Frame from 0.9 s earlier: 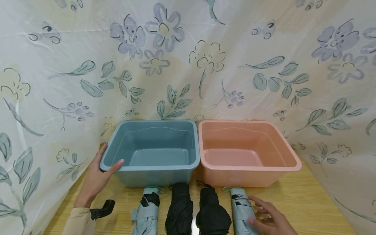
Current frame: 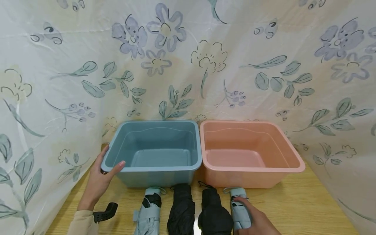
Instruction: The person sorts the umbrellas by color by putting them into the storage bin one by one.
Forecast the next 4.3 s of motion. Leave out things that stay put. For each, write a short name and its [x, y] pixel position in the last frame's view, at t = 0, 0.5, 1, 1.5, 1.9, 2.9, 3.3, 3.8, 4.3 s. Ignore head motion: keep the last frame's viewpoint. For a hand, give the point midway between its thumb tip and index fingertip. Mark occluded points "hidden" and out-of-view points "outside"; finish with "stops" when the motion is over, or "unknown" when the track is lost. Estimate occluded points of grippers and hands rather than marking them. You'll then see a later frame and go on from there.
light blue folded umbrella: [242, 215] [254, 212] [222, 195] [167, 150] [141, 140] [129, 146] [128, 149] [130, 154] [130, 157]
right hand: [237, 215] [247, 208] [216, 187] [162, 141] [136, 134] [123, 143] [124, 148] [122, 152] [125, 149]

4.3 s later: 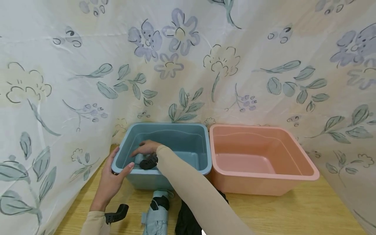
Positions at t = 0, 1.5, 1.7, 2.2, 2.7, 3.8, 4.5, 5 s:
right hand: [135, 150] [152, 156] [161, 161] [193, 179] [218, 200] [214, 217] [211, 221] [219, 223]

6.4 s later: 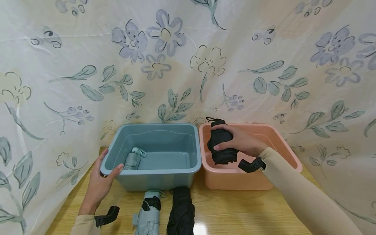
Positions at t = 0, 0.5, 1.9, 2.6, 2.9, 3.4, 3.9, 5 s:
black folded umbrella: [222, 143] [214, 150] [212, 160] stops
right hand: [215, 139] [206, 148] [215, 145] [218, 171] [217, 181] [195, 205] [173, 209] [170, 215]

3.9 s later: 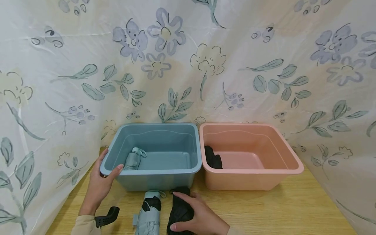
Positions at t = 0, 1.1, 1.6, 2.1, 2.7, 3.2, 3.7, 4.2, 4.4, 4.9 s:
black folded umbrella: [180, 215] [178, 214] [186, 212] [207, 203] [242, 161] [241, 141] [237, 146] [231, 155] [232, 162] [232, 162]
right hand: [174, 208] [170, 215] [180, 210] [207, 198] [242, 151] [238, 134] [230, 141] [227, 147] [230, 149] [231, 149]

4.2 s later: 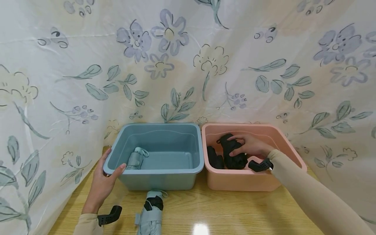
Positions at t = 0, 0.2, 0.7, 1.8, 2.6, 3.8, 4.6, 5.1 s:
light blue folded umbrella with black band: [151, 217] [151, 217] [151, 217] [151, 217] [151, 217] [146, 217] [163, 208] [164, 162]
right hand: [230, 148] [232, 149] [234, 149] [225, 167] [173, 214] [137, 224] [155, 208] [158, 154]

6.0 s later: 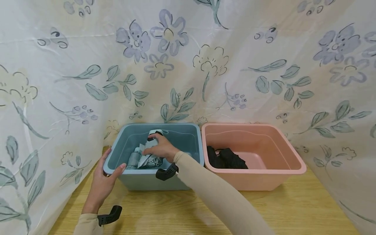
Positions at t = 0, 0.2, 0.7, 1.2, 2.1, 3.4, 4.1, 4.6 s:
light blue folded umbrella with black band: [152, 151] [151, 151] [151, 153] [151, 153] [139, 157] [131, 153] [148, 161] [148, 161]
right hand: [145, 145] [144, 146] [144, 148] [145, 150] [137, 150] [135, 147] [139, 146] [154, 144]

